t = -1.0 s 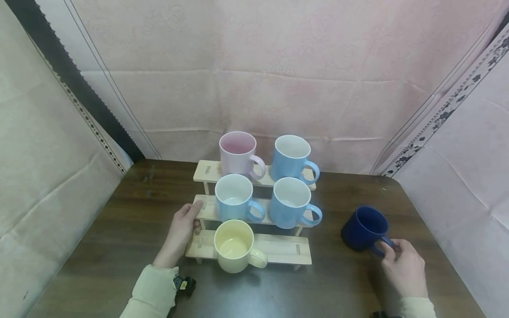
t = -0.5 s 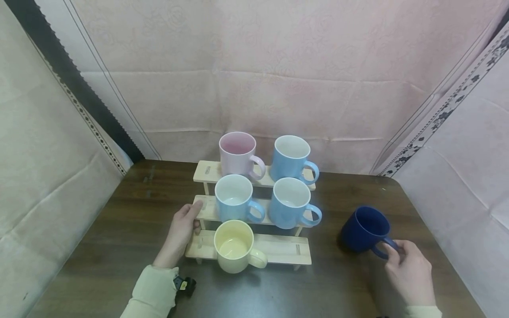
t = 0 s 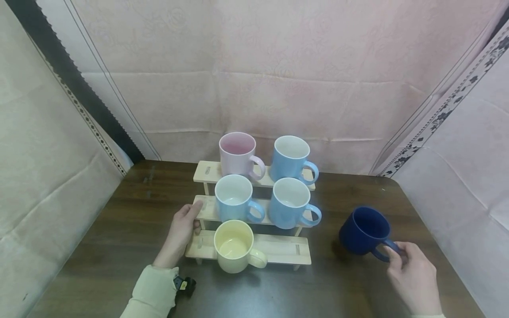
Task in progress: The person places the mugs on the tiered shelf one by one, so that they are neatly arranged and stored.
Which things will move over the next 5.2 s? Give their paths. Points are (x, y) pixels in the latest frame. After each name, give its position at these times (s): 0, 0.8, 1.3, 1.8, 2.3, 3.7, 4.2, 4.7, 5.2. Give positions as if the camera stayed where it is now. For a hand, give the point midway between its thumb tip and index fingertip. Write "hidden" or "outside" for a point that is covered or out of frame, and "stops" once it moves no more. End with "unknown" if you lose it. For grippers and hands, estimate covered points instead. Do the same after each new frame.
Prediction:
dark blue mug: (364, 231) (354, 236) (348, 239) (342, 241) (330, 244) (305, 248) (301, 248) (296, 248) (294, 248)
right hand: (389, 247) (378, 253) (375, 255) (368, 257) (357, 259) (329, 261) (324, 261) (318, 260) (315, 260)

